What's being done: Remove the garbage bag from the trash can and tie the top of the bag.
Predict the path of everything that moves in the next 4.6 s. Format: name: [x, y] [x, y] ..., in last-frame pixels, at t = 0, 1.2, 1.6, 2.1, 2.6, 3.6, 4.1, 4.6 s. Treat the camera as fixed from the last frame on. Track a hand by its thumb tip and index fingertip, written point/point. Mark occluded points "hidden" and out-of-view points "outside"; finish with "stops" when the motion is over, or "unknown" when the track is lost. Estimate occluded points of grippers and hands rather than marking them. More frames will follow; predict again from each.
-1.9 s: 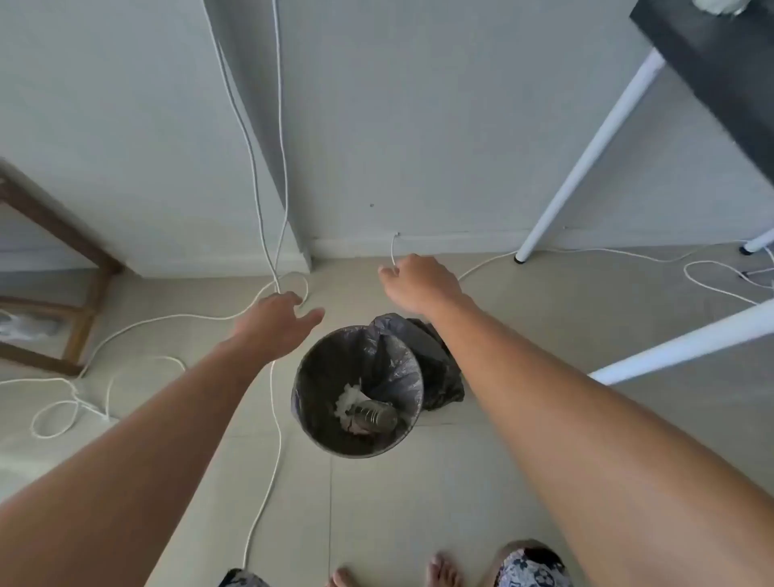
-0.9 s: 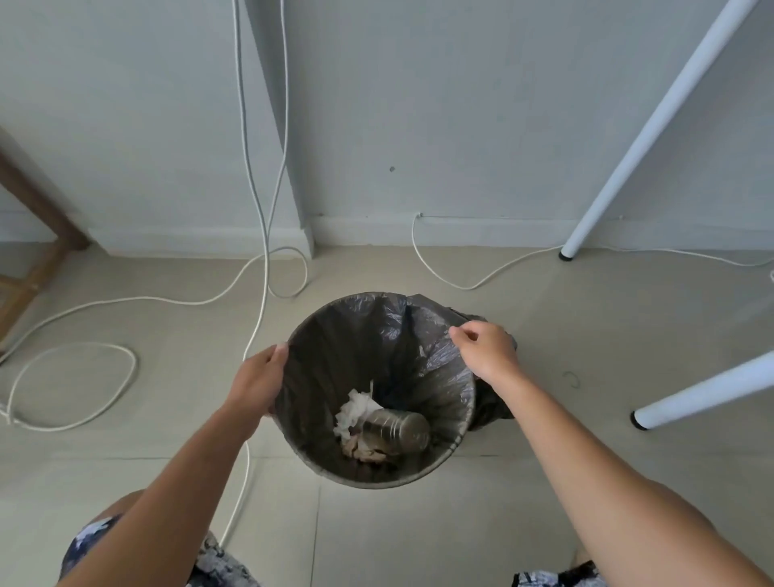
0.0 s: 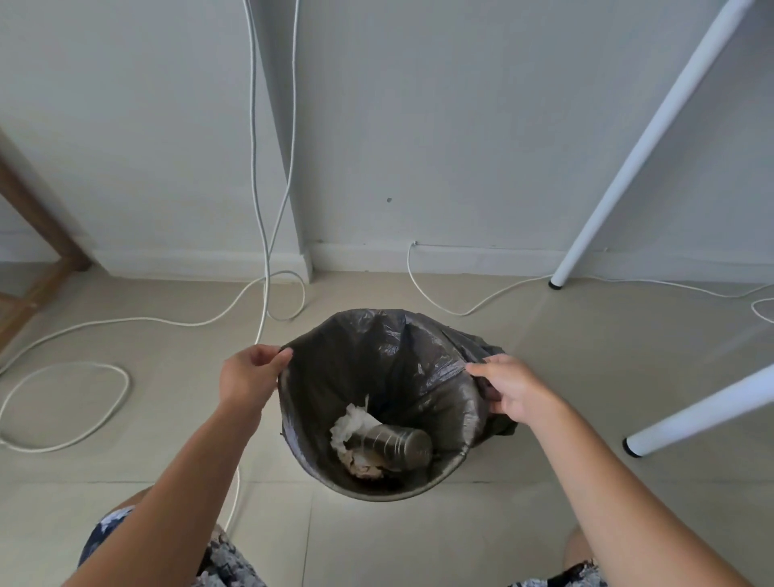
filled black garbage bag: [381, 403] [393, 411] [391, 413] [394, 414] [398, 394] [391, 455] [391, 455] [385, 442]
left hand: [293, 354]/[289, 361] [276, 403]/[284, 407] [283, 390]/[291, 387] [291, 337]/[290, 347] [328, 273]/[318, 279] [417, 364]/[427, 362] [409, 378]/[404, 342] [370, 350]/[379, 340]
right hand: [460, 372]/[468, 369] [476, 380]/[474, 381] [478, 397]/[476, 400] [467, 377]/[468, 384] [496, 269]/[488, 284] [396, 355]/[384, 345] [401, 364]/[394, 354] [411, 379]/[400, 366]

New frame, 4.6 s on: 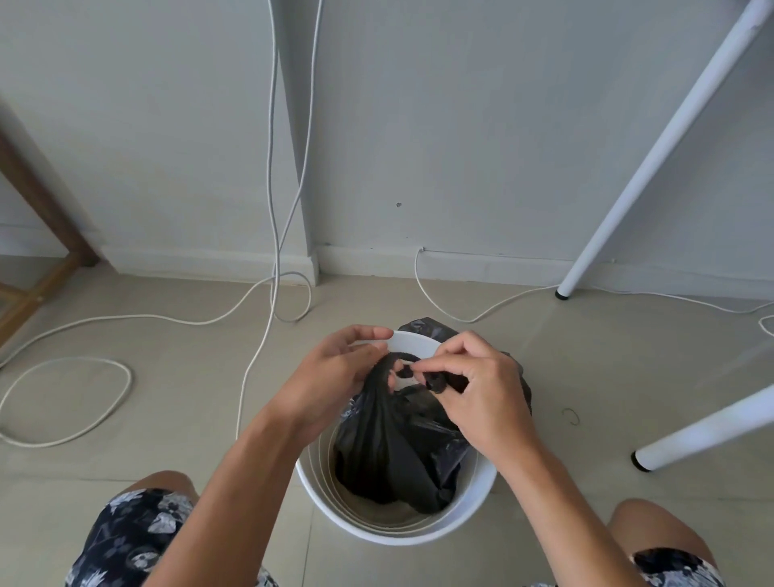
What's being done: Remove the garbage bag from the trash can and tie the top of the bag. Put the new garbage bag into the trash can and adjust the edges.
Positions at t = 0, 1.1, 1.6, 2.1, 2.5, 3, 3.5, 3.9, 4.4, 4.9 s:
filled black garbage bag: [397, 442] [406, 399] [398, 426] [405, 435] [398, 408] [422, 371] [667, 370] [625, 499] [590, 494] [590, 494]
left hand: [383, 347]/[393, 338] [267, 325]/[278, 335] [418, 318]/[420, 333] [430, 408]/[417, 352] [403, 368]/[392, 356] [428, 340]/[424, 310] [634, 331]/[636, 302] [600, 482]/[605, 452] [582, 457]/[581, 417] [443, 386]/[438, 344]
right hand: [424, 379]/[414, 365] [550, 361]/[558, 365] [398, 389]/[418, 342] [417, 350]/[419, 354] [405, 324]/[416, 344] [456, 269]/[455, 284] [716, 248]/[702, 278] [657, 444]/[656, 462] [617, 432]/[694, 415] [507, 395]/[530, 383]

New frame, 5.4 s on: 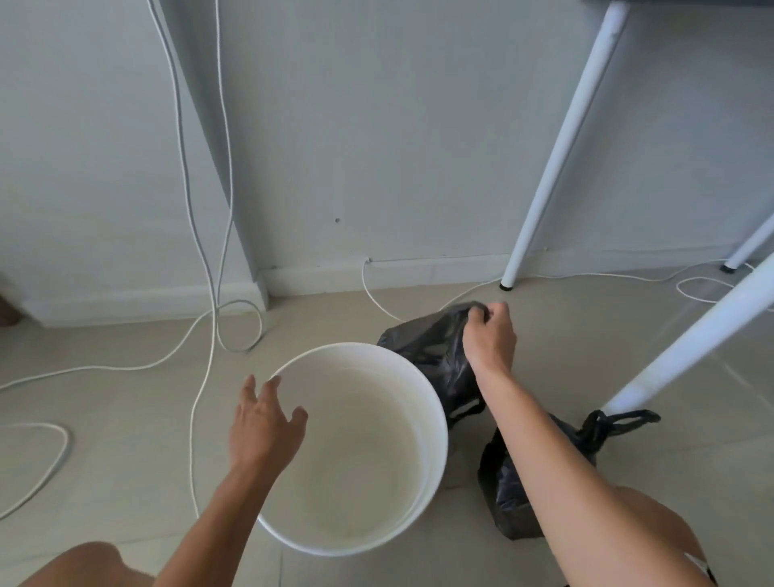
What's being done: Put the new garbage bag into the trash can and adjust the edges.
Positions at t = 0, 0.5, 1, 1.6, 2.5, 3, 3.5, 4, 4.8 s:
new black garbage bag: [438, 353] [351, 219] [319, 305] [324, 389] [339, 434] [341, 406] [339, 399] [332, 414] [334, 430]
left hand: [299, 408]/[275, 376] [356, 308]/[287, 273] [241, 287]/[239, 297] [214, 330]/[256, 389] [245, 397]/[264, 405] [272, 394]/[278, 410] [266, 395]/[278, 406] [213, 421]/[251, 433] [248, 485]/[256, 477]
right hand: [481, 307]/[478, 314] [404, 144]/[400, 154] [439, 174]/[426, 181] [440, 289]/[440, 299] [425, 371]/[439, 400] [410, 378]/[407, 392] [413, 380]/[410, 399] [443, 411]/[439, 415] [425, 463]/[424, 470]

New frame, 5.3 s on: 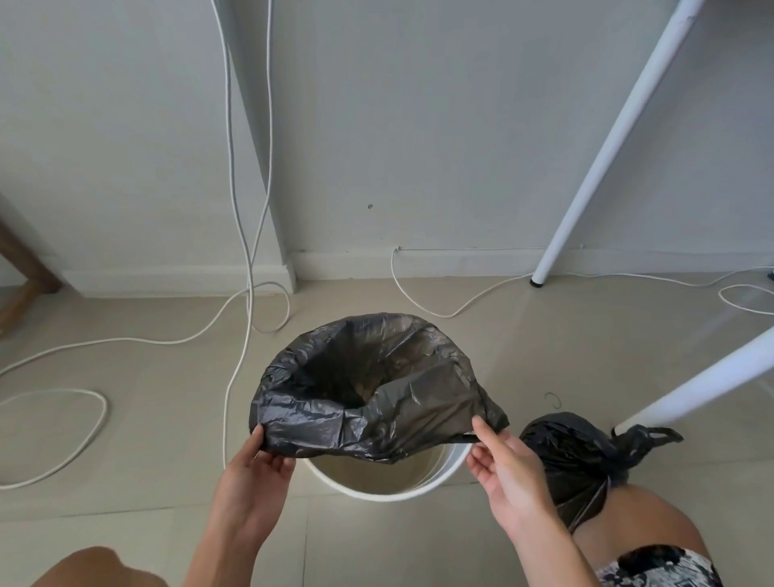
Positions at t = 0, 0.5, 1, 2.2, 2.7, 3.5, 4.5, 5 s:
new black garbage bag: [375, 391] [374, 403] [382, 391] [374, 387] [384, 388] [395, 414] [397, 435] [397, 435]
white plastic trash can: [377, 411] [374, 415] [380, 401] [374, 393] [384, 393] [395, 415] [397, 432] [397, 432]
left hand: [267, 426]/[278, 425] [263, 426]/[315, 426] [281, 437]/[321, 443] [326, 442]/[355, 428] [329, 442]/[367, 446] [319, 426]/[310, 383] [374, 428]/[376, 412] unknown
right hand: [471, 424]/[479, 436] [475, 430]/[464, 429] [486, 414]/[472, 412] [447, 416]/[450, 421] [452, 434]/[442, 430] [476, 412]/[484, 364] [421, 455]/[404, 435] [414, 460]/[409, 449]

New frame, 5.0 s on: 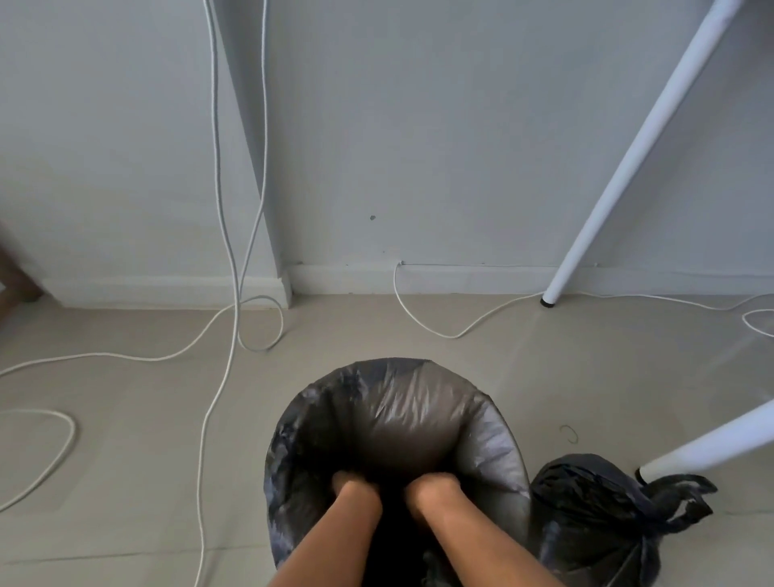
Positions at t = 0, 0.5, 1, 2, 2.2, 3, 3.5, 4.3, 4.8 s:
new black garbage bag: [397, 474] [396, 464] [397, 472] [397, 490] [399, 483] [403, 492] [402, 486] [385, 434] [371, 398]
white plastic trash can: [397, 478] [397, 478] [397, 478] [397, 478] [397, 478] [397, 478] [403, 494] [386, 440] [372, 400]
right hand: [416, 509]/[410, 492] [410, 503]/[401, 493] [445, 369]/[445, 354] [454, 376]/[457, 380] [452, 370]/[452, 373] [498, 387]/[489, 400] [485, 405]/[491, 397] [488, 418]/[479, 413] [552, 410]/[537, 412]

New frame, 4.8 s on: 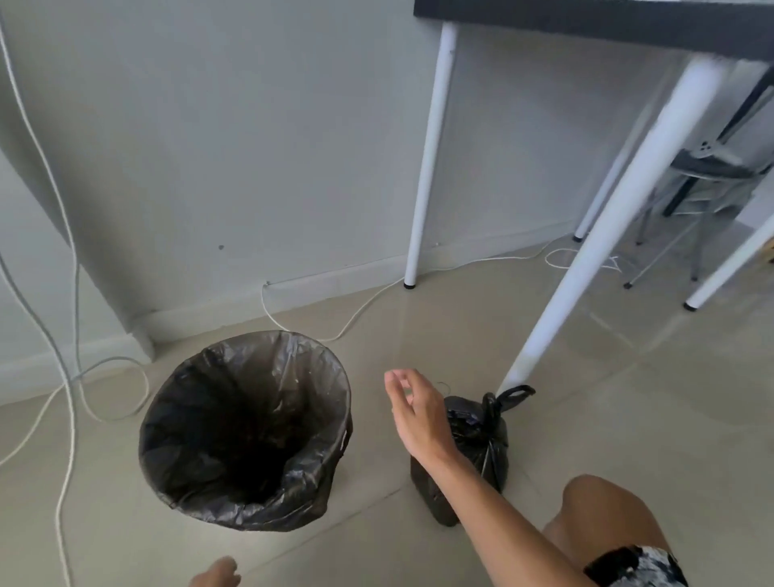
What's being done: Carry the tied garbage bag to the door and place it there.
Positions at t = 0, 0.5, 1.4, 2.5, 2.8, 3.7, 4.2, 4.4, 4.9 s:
filled black garbage bag: [466, 454] [466, 454] [461, 461] [503, 291] hidden hidden hidden hidden hidden
left hand: [169, 583]/outside [379, 524]/[373, 516] [486, 414]/[471, 417] [530, 238]/[536, 240] unknown
right hand: [388, 372]/[385, 378] [457, 390]/[488, 368] [495, 389]/[497, 396] [603, 310]/[587, 301] unknown

